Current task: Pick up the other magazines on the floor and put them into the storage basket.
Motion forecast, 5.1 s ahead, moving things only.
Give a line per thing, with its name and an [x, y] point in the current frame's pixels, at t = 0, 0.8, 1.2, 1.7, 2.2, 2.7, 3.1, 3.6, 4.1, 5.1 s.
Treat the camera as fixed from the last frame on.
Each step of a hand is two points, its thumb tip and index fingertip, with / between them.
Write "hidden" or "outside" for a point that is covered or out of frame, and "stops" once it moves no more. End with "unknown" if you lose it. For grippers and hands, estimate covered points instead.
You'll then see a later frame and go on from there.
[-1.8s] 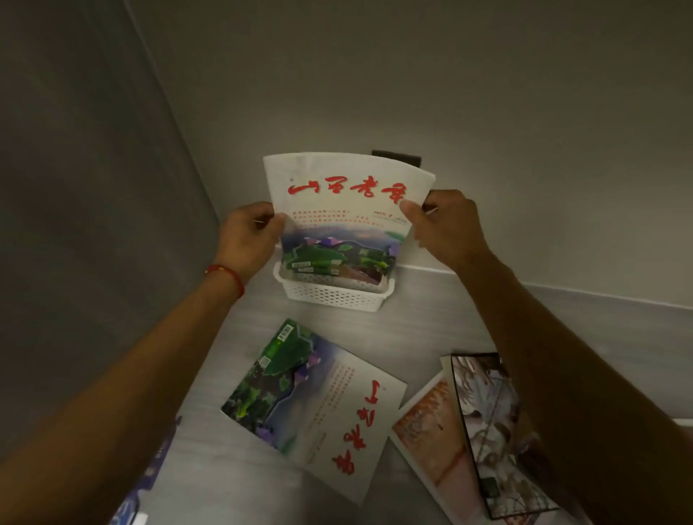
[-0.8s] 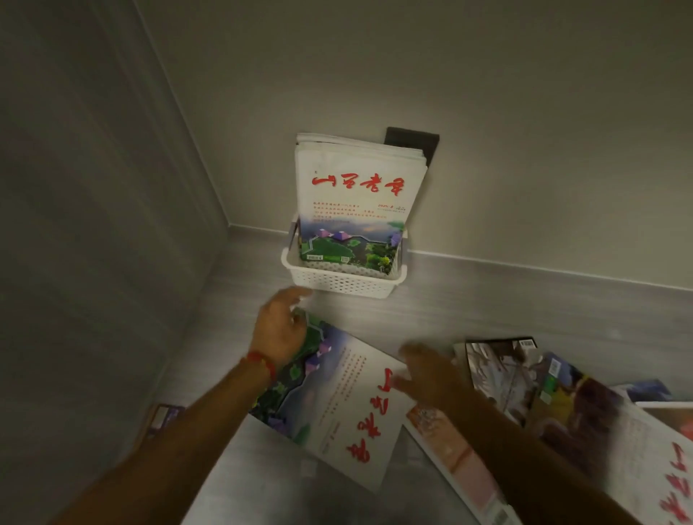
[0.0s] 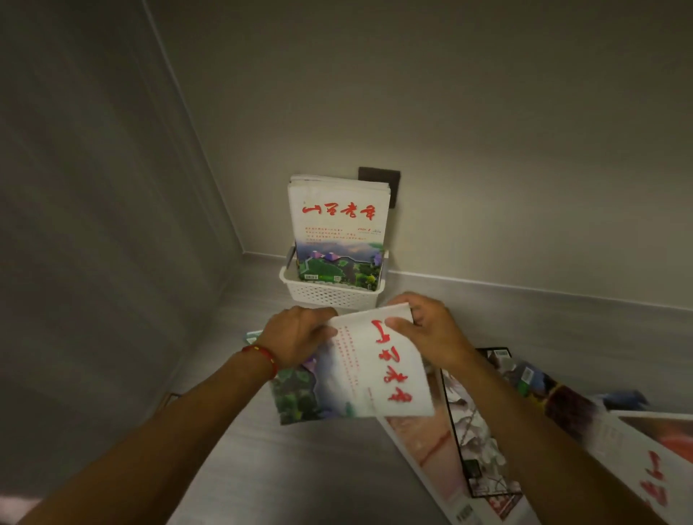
white magazine with green lotus cover: [346, 368] [355, 279] [334, 213] [336, 241] [337, 235] stops
white magazine with autumn forest cover: [606, 438] [606, 438] [606, 438] [606, 438] [606, 438] [606, 438] [591, 459] [621, 473] [600, 417] [328, 211]
left hand: [333, 328]/[335, 320] [305, 256]/[312, 260] [282, 207]/[286, 215] [296, 233]/[300, 238] [306, 247]/[302, 243] [430, 401]/[435, 374] [497, 461]/[501, 422] [480, 466]/[496, 429] [549, 354]/[547, 337] [282, 213]/[288, 210]
right hand: [387, 319]/[386, 309] [409, 270]/[406, 260] [383, 205]/[387, 203] [377, 226]/[379, 230] [383, 254]/[396, 231] [540, 421]/[535, 409] [641, 506]/[668, 503] outside [646, 362]/[641, 353] [378, 202]/[382, 209]

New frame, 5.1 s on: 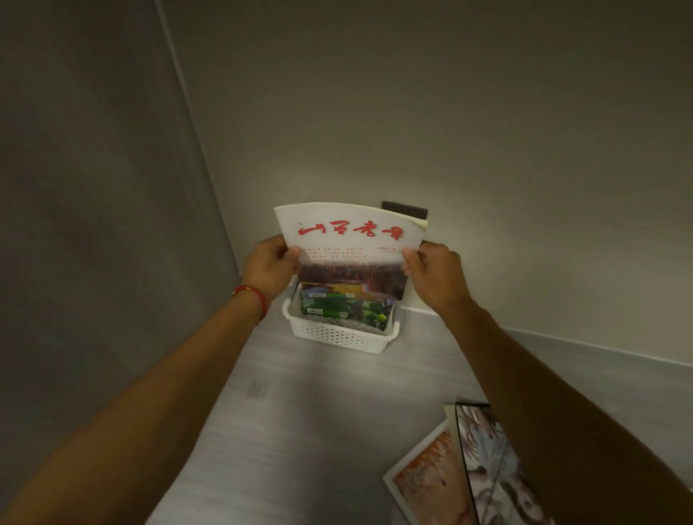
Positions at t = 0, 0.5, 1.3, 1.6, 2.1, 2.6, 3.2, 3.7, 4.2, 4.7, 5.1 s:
white magazine with autumn forest cover: [351, 254] [342, 277] [348, 273] [353, 275] [351, 275] [358, 237] stops
black-bordered magazine with girl and hands: [496, 471] [496, 471] [496, 471] [496, 471] [496, 471] [496, 471] [472, 403] [361, 259] [339, 283] [339, 281] [345, 296]
left hand: [296, 250]/[302, 245] [296, 270]/[302, 275] [315, 296]/[321, 270] [316, 290]/[314, 261] [334, 321]/[338, 303] [444, 484]/[463, 455] [458, 391]/[468, 379] [324, 267]/[323, 258] [306, 277]/[305, 280] [310, 285]/[303, 269] [325, 360]/[330, 331]
right hand: [407, 246]/[408, 252] [392, 265]/[391, 272] [471, 392]/[462, 378] [492, 430]/[481, 422] [465, 420]/[458, 407] [520, 510]/[575, 521] [542, 383]/[563, 353] [401, 268]/[406, 262] [376, 279]/[373, 280] [359, 301]/[370, 274] [467, 398]/[458, 383]

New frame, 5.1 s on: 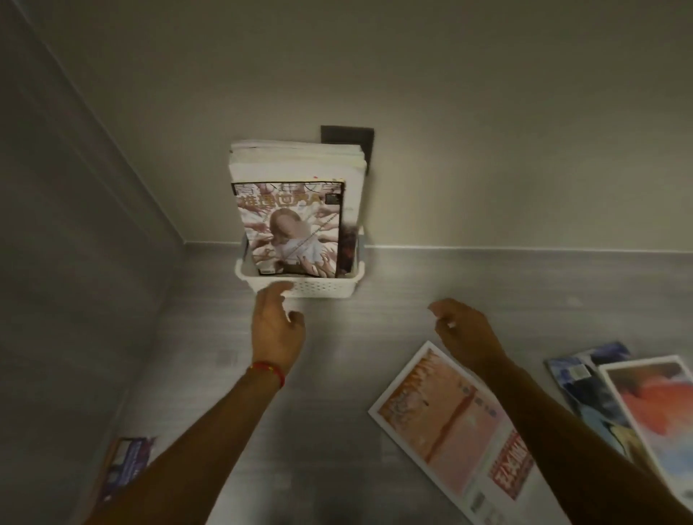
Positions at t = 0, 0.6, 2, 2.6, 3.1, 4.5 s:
magazine with pink-orange landscape cover: [463, 435] [455, 438] [311, 210] [292, 225] [291, 236] [305, 242]
magazine with blue and red cover: [660, 422] [660, 422] [660, 422] [660, 422] [660, 422] [657, 437]
left hand: [291, 315]/[290, 285] [427, 436]/[431, 405] [250, 211]/[250, 211] [244, 221]/[244, 217] [249, 239]/[248, 233] [573, 431]/[591, 396]
right hand: [442, 324]/[432, 311] [518, 434]/[522, 426] [366, 198]/[365, 186] [340, 207]/[342, 207] [339, 228]/[334, 229] outside

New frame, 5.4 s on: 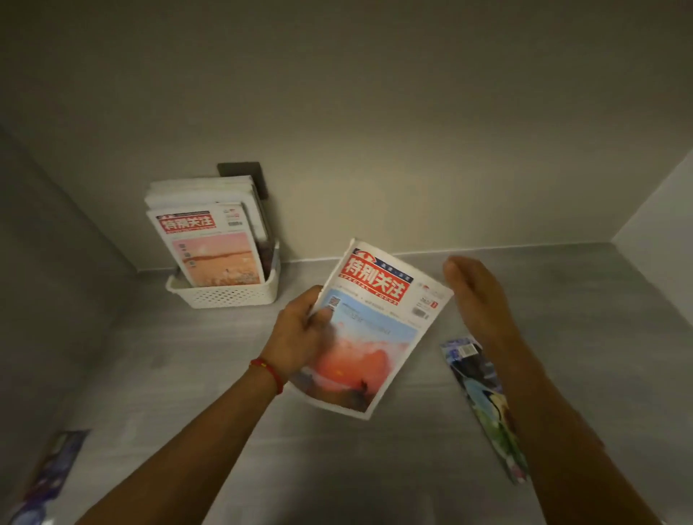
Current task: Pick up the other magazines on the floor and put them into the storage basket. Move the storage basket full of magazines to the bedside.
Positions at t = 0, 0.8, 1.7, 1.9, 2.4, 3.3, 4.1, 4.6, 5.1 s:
magazine with blue and red cover: [368, 330] [191, 231] [196, 242] [203, 253] [203, 253] [203, 253] [203, 253] hidden hidden
magazine with woman and pink title: [487, 406] [487, 406] [487, 406] [487, 406] [505, 394] [383, 346] [172, 230] [196, 244] [210, 247]
left hand: [333, 305]/[344, 296] [145, 230]/[153, 228] [180, 284]/[180, 269] [265, 332]/[272, 307] [389, 376]/[401, 349] [346, 327]/[353, 327] [152, 238]/[158, 238] [173, 258]/[166, 258] [192, 271]/[181, 250]
right hand: [449, 264]/[445, 262] [226, 219]/[232, 222] [314, 301]/[310, 288] [423, 348]/[420, 338] [542, 427]/[575, 416] [444, 278]/[445, 264] [230, 223]/[233, 230] [245, 245]/[243, 245] [243, 262]/[258, 241]

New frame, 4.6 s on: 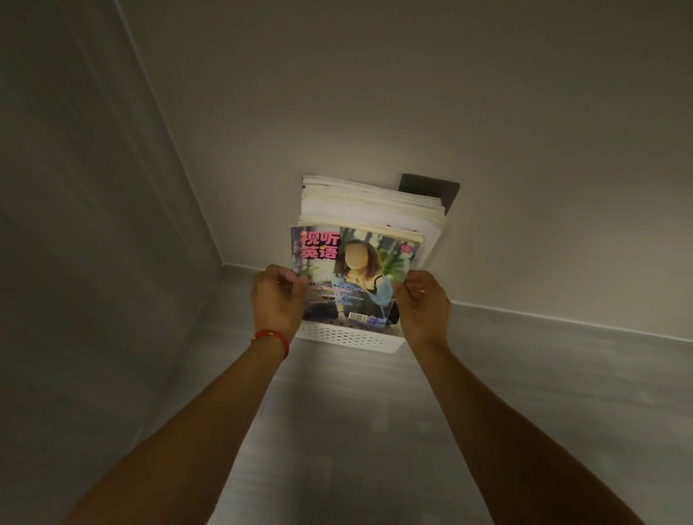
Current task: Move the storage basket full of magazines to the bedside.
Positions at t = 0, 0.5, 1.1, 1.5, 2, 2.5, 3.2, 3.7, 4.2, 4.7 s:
magazine with woman and pink title: [352, 277] [353, 276] [354, 282] [341, 336] [259, 498] outside outside outside outside outside
white perforated storage basket: [349, 339] [349, 339] [352, 347] [358, 408] outside outside outside outside outside outside
left hand: [303, 280]/[297, 281] [314, 297]/[301, 263] [328, 311]/[323, 283] [326, 362]/[295, 335] outside outside outside outside outside outside
right hand: [400, 285]/[401, 286] [382, 301]/[403, 275] [375, 300]/[396, 278] [368, 346]/[379, 313] [307, 461]/[304, 407] outside/[150, 476] [118, 500]/[90, 456] outside/[65, 450] outside outside

